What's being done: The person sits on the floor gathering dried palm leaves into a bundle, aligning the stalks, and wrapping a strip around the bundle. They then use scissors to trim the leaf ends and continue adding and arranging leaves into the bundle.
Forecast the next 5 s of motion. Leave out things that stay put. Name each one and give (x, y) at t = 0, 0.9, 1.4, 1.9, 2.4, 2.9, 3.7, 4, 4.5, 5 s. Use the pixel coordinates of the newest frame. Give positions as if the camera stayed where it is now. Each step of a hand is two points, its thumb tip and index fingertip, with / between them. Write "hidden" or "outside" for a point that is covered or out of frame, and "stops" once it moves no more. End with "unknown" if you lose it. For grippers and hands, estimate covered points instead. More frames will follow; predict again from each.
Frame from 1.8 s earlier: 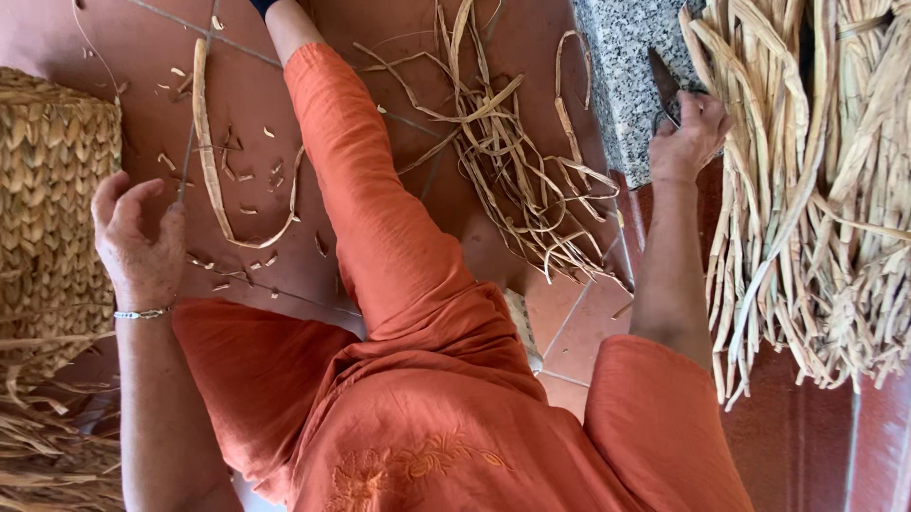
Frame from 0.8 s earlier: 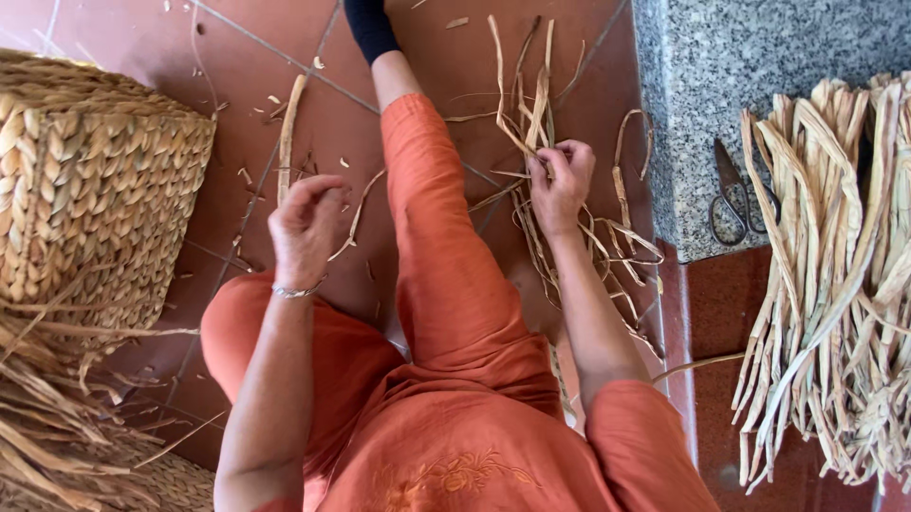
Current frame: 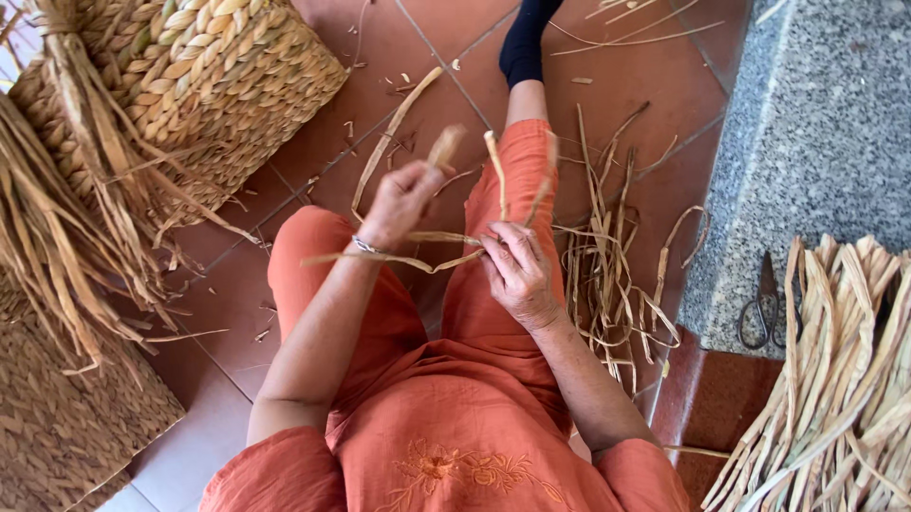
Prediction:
small bundle of dried leaf strips: (455, 213) (185, 174) (289, 205) (278, 183) (273, 158) (298, 155) (252, 166) (339, 152) (483, 214) (518, 240)
long wide curved dried leaf: (373, 164) (373, 164) (378, 162) (426, 166) outside outside hidden hidden hidden hidden
left hand: (437, 170)/(450, 173) (199, 162)/(209, 165) (300, 202)/(316, 201) (299, 183)/(305, 182) (302, 165)/(304, 173) (320, 158)/(327, 160) (278, 173)/(285, 177) (356, 164)/(366, 176) (498, 232)/(512, 236) (533, 251)/(550, 249)
right hand: (485, 254)/(483, 235) (431, 231)/(421, 217) (379, 123)/(387, 93) (441, 100)/(444, 78) outside outside (860, 350)/(868, 323) (801, 346)/(810, 342) (619, 328)/(642, 321) (587, 301)/(593, 284)

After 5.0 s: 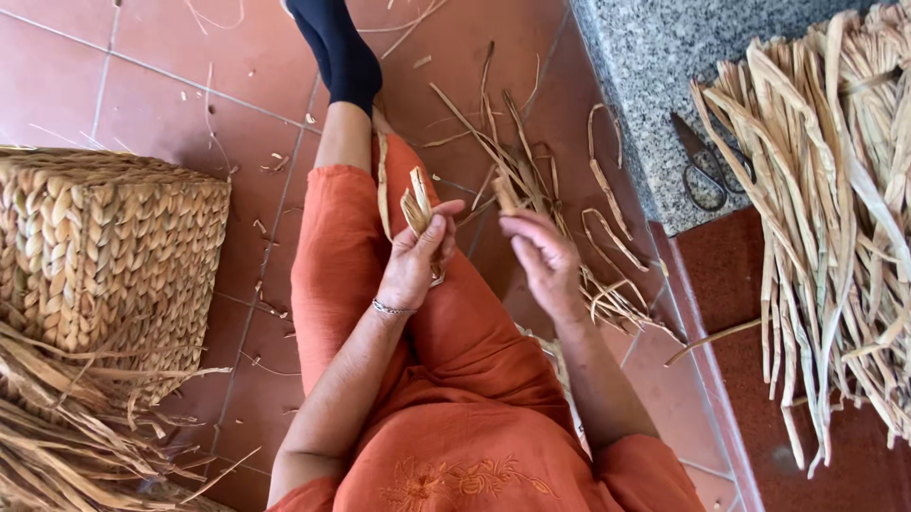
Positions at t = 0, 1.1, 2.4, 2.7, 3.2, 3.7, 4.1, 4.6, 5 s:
small bundle of dried leaf strips: (424, 220) (265, 231) (431, 202) (422, 198) (478, 241) (475, 237) (386, 240) (396, 242) (466, 251)
hooked dried leaf strip: (601, 178) (601, 178) (601, 178) (601, 178) (601, 178) (601, 178) (601, 178) (612, 173) (511, 243)
left hand: (439, 223)/(455, 212) (259, 216)/(284, 221) (433, 179)/(449, 166) (432, 179)/(445, 164) (498, 243)/(506, 225) (493, 246)/(501, 255) (394, 221)/(407, 222) (422, 235)/(424, 232) (477, 243)/(483, 219)
right hand: (516, 238)/(508, 220) (492, 231)/(493, 216) (567, 262)/(577, 253) (564, 278)/(573, 269) (529, 232)/(518, 223) (503, 200)/(486, 204) (577, 193)/(585, 185) (606, 233)/(615, 212) (544, 250)/(544, 235)

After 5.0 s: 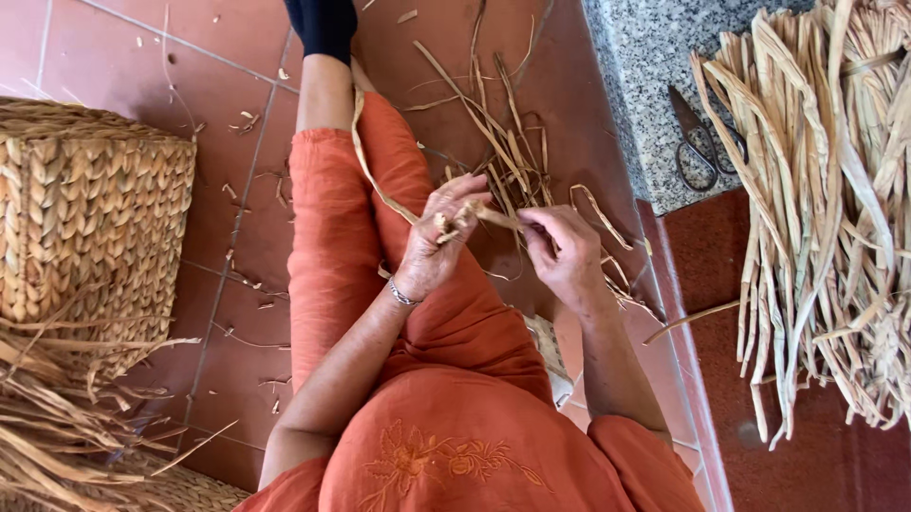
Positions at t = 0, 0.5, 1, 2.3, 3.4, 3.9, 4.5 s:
small bundle of dried leaf strips: (448, 225) (421, 213) (404, 224) (383, 225) (385, 236) (396, 227) (424, 208)
left hand: (460, 216)/(467, 191) (442, 212)/(453, 217) (422, 210)/(436, 217) (400, 201)/(421, 210) (392, 209)/(410, 211) (411, 205)/(424, 205) (462, 206)/(459, 198)
right hand: (529, 226)/(529, 210) (536, 197)/(538, 186) (599, 245)/(601, 224) (419, 263)/(435, 225) (501, 223)/(516, 209) (580, 224)/(584, 223) (507, 216)/(504, 213)

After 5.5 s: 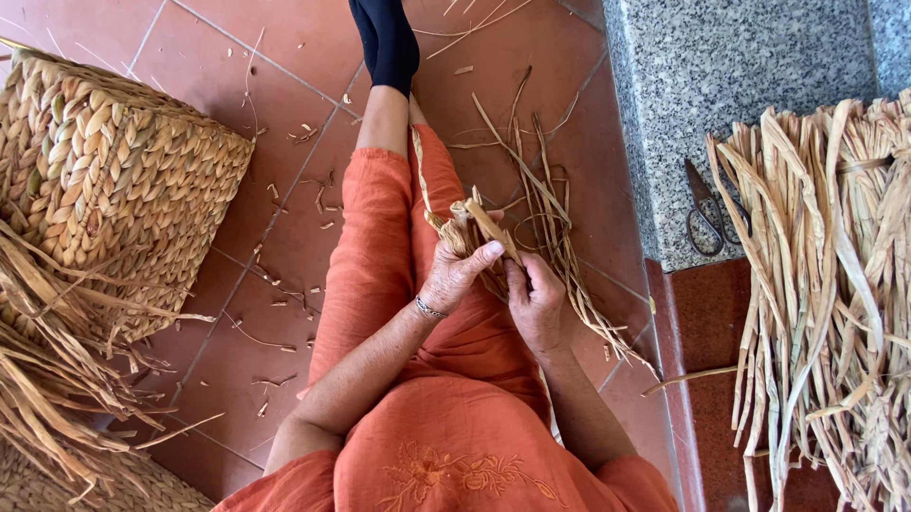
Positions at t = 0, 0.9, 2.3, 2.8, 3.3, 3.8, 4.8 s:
small bundle of dried leaf strips: (464, 239) (367, 231) (455, 232) (495, 257) (479, 233) (455, 228) (452, 248)
left hand: (491, 242)/(495, 227) (372, 212)/(372, 198) (485, 234)/(487, 203) (507, 269)/(514, 239) (503, 238)/(508, 227) (470, 211)/(480, 208) (466, 232)/(474, 237)
right hand: (510, 263)/(513, 254) (563, 323)/(564, 305) (533, 256)/(534, 244) (530, 248)/(528, 240) (518, 236)/(520, 228) (524, 238)/(522, 227) (558, 237)/(560, 230)

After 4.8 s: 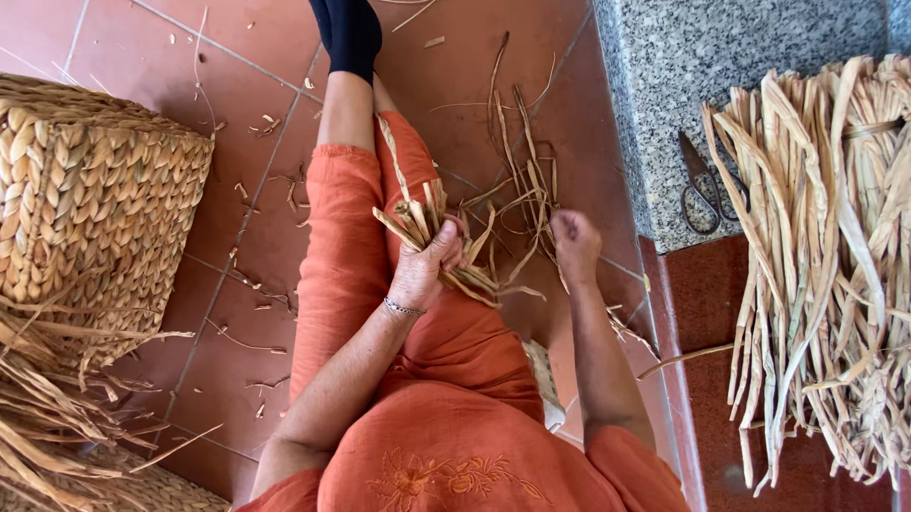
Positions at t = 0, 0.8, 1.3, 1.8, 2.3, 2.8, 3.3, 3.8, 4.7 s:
small bundle of dried leaf strips: (434, 239) (432, 248) (445, 229) (413, 235) (375, 236) (411, 254) (442, 222) (453, 228) (444, 246)
left hand: (448, 221)/(457, 225) (446, 233)/(456, 238) (465, 222)/(469, 206) (417, 210)/(426, 213) (387, 210)/(389, 204) (436, 240)/(444, 241) (470, 218)/(466, 189) (482, 225)/(490, 217) (460, 231)/(469, 233)
right hand: (548, 214)/(549, 207) (504, 159)/(510, 136) (512, 208)/(516, 198) (491, 261)/(492, 252) (559, 255)/(561, 252) (559, 231)/(570, 231) (535, 242)/(533, 235) (506, 253)/(501, 247) (540, 230)/(541, 219)

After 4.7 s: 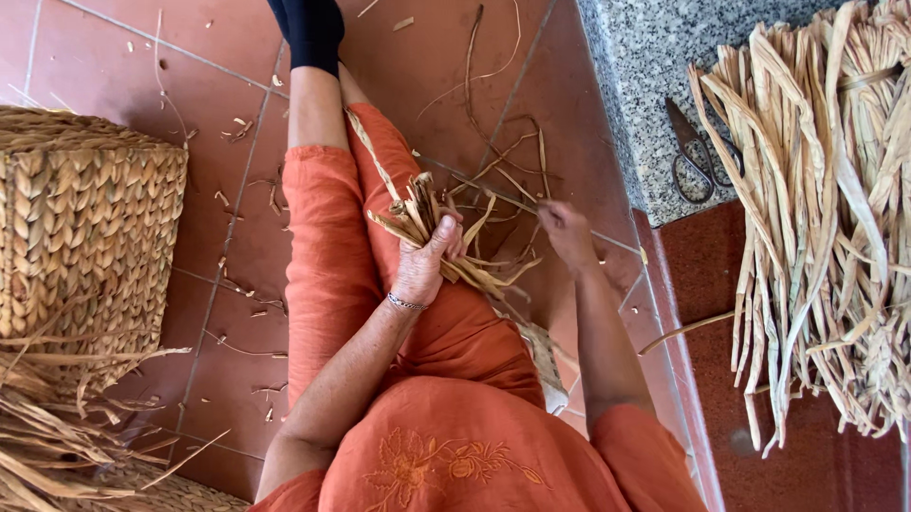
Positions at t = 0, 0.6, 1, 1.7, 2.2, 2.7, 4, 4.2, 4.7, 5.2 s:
small bundle of dried leaf strips: (431, 235) (438, 236) (436, 226) (428, 220) (409, 232) (436, 230) (426, 266) (422, 264) (420, 265) (437, 252)
long thin dried leaf strip: (527, 196) (604, 160) (663, 165) (553, 226) (561, 248) (497, 215) hidden hidden hidden hidden
long thin dried leaf strip: hidden hidden hidden hidden hidden hidden (551, 252) (545, 247) (565, 258) (573, 216)
left hand: (446, 218)/(456, 219) (457, 225)/(460, 221) (451, 208)/(464, 211) (432, 195)/(449, 187) (420, 208)/(426, 215) (454, 221)/(461, 202) (456, 259)/(451, 239) (452, 254)/(451, 243) (445, 252)/(449, 249) (460, 238)/(472, 238)
right hand: (530, 208)/(531, 197) (590, 163)/(599, 155) (687, 166)/(702, 156) (603, 240)/(607, 232) (605, 250)/(604, 235) (517, 252)/(522, 239) (574, 324)/(570, 303) (591, 290)/(582, 297) (591, 241)/(593, 248) (565, 232)/(563, 223)

